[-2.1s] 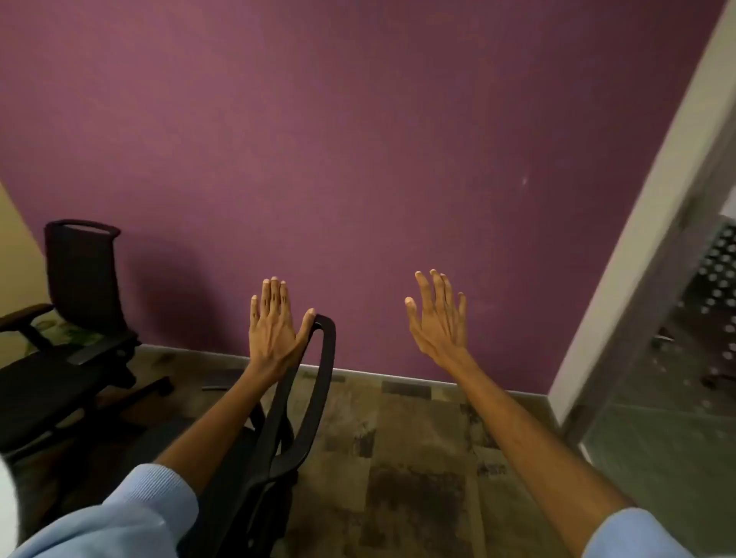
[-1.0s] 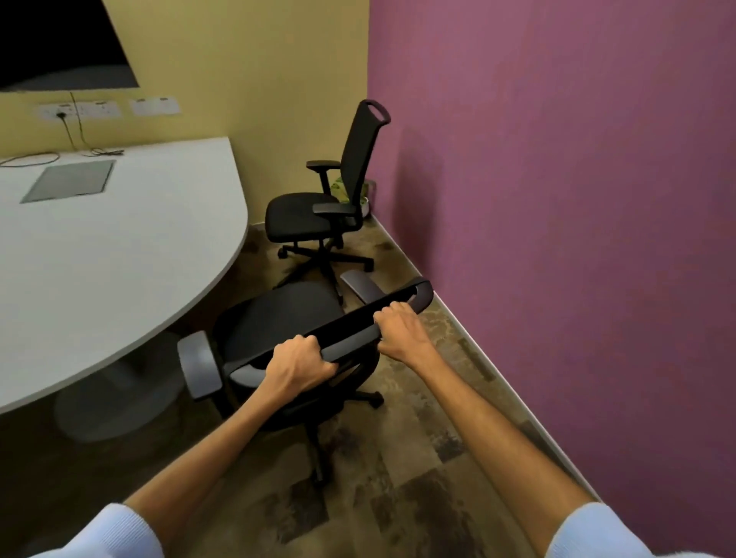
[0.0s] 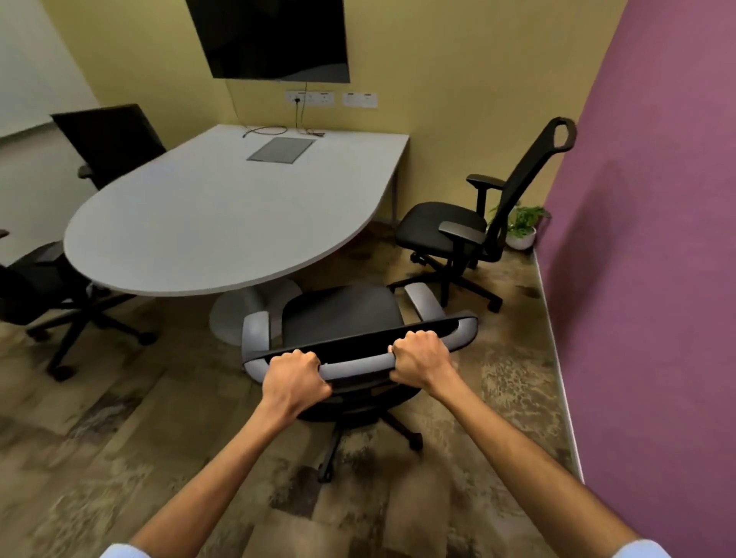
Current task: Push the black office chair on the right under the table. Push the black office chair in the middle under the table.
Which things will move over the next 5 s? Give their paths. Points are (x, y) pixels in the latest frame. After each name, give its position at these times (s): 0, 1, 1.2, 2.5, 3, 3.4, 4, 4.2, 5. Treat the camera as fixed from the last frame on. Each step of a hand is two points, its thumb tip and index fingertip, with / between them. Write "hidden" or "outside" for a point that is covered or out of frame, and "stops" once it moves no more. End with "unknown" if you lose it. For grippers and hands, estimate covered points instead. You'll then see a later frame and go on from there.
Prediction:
black office chair: (354, 357) (368, 302) (360, 289) (360, 251) (357, 257) (359, 249) stops
left hand: (318, 386)/(308, 381) (365, 288)/(356, 290) (357, 265)/(349, 268) (370, 204)/(365, 207) (384, 201)/(376, 205) (438, 155)/(412, 155) (517, 127)/(491, 122) (550, 125)/(525, 116) (563, 146)/(550, 151)
right hand: (398, 370)/(406, 366) (415, 273)/(419, 268) (403, 251)/(408, 248) (391, 189)/(394, 188) (399, 187)/(397, 185) (444, 148)/(440, 136) (545, 118)/(544, 109) (574, 127)/(569, 116) (554, 150)/(556, 146)

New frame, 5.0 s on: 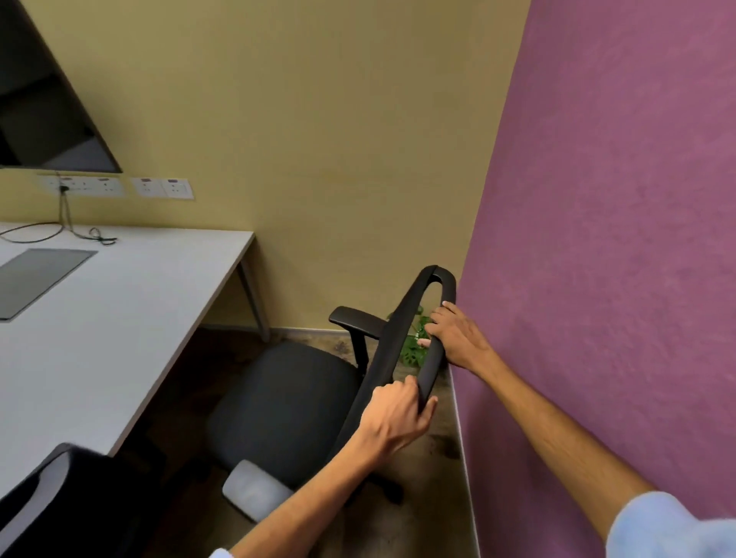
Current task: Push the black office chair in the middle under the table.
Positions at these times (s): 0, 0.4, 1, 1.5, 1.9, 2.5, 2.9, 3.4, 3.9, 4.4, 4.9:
black office chair: (339, 408) (322, 401) (315, 385) (301, 357) (289, 354) (267, 318) (264, 311) (255, 285) (236, 272) (222, 258) (259, 239)
left hand: (437, 395)/(413, 393) (373, 410)/(351, 400) (298, 384)/(280, 389) (314, 338)/(301, 343) (311, 315)/(301, 321) (284, 280)/(276, 285) (271, 269)/(263, 278) (252, 249)/(243, 262) (219, 259)/(214, 263) (198, 251)/(190, 256) (202, 260)/(158, 267)
right hand: (431, 351)/(434, 345) (388, 351)/(408, 363) (346, 354)/(356, 358) (349, 313)/(352, 308) (338, 295)/(339, 287) (302, 265)/(302, 255) (286, 257)/(285, 251) (263, 241)/(261, 236) (232, 237)/(234, 238) (214, 236)/(209, 236) (208, 234)/(196, 226)

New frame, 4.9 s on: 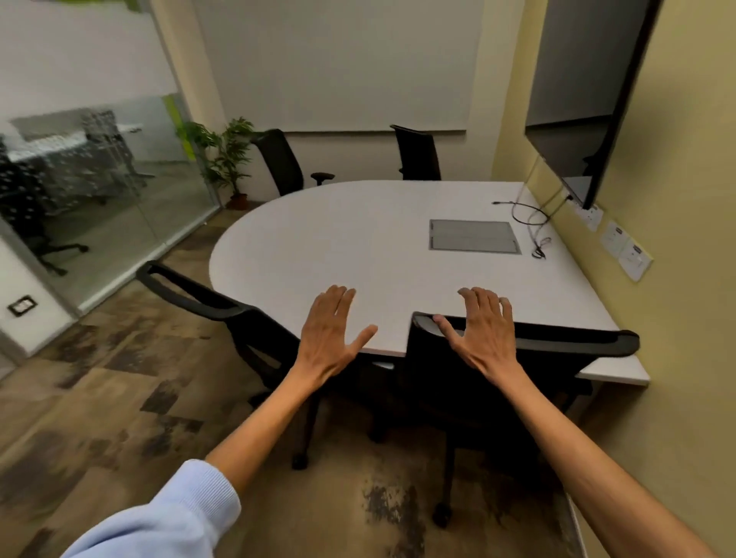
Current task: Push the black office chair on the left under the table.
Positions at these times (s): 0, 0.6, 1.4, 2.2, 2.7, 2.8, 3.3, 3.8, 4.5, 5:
left hand: (373, 323)/(350, 289) (71, 282)/(16, 252) outside outside outside outside (41, 117)/(25, 107) (92, 107)/(84, 97) (182, 107)/(184, 97) (215, 117)/(224, 108)
right hand: (439, 314)/(463, 296) (188, 247)/(214, 216) outside/(21, 178) outside (15, 139)/(29, 125) (30, 135)/(45, 122) (86, 115)/(97, 105) (130, 107)/(142, 100) (199, 105)/(211, 101) (217, 116)/(226, 112)

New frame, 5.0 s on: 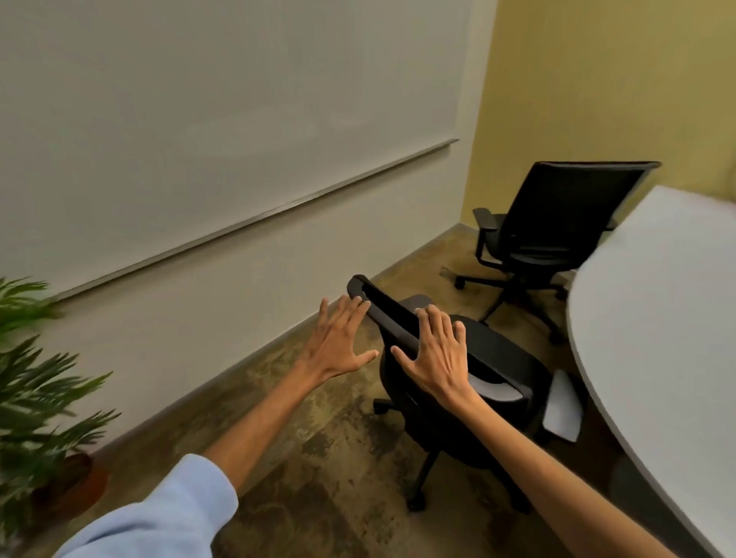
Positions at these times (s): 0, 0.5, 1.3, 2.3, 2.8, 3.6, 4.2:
black office chair: (460, 385) (446, 382) (450, 356) (485, 332) (505, 327) (535, 337) (554, 339)
left hand: (378, 353)/(366, 302) (372, 333)/(373, 312) (385, 271)/(380, 270) (464, 232)/(459, 233) (496, 232)/(491, 233) (525, 242)/(527, 247) (550, 245)/(551, 248)
right hand: (395, 347)/(421, 316) (425, 359)/(430, 368) (388, 322)/(391, 318) (441, 264)/(442, 267) (472, 258)/(472, 260) (514, 272)/(513, 272) (551, 277)/(551, 279)

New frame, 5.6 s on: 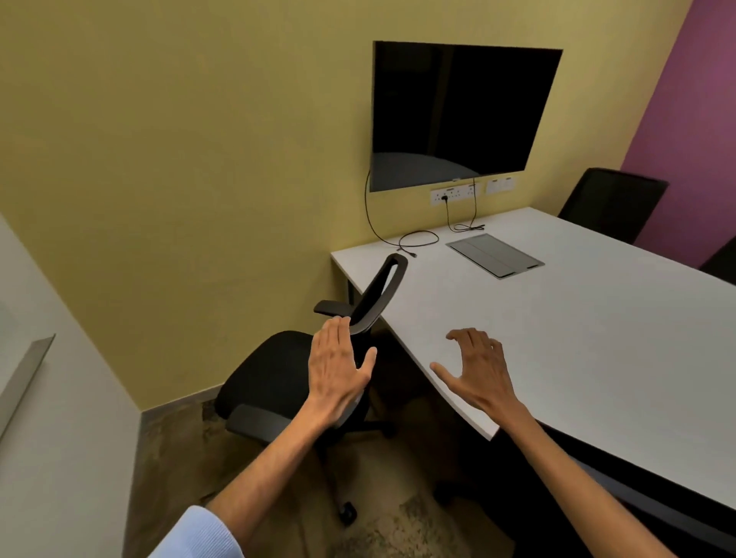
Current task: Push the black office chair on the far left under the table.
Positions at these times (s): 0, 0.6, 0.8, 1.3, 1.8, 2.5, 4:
black office chair: (311, 374) (311, 374) (319, 368) (321, 377) (314, 380) (301, 387) (319, 345)
left hand: (373, 347)/(345, 320) (386, 307)/(361, 294) (396, 309)/(377, 300) (363, 324)/(355, 331) (289, 359)/(280, 361) (233, 347)/(220, 352) (252, 278)/(257, 276)
right hand: (435, 364)/(449, 342) (407, 308)/(402, 288) (405, 305)/(393, 284) (374, 297)/(388, 303) (364, 330)/(368, 329) (310, 344)/(316, 346) (280, 305)/(279, 308)

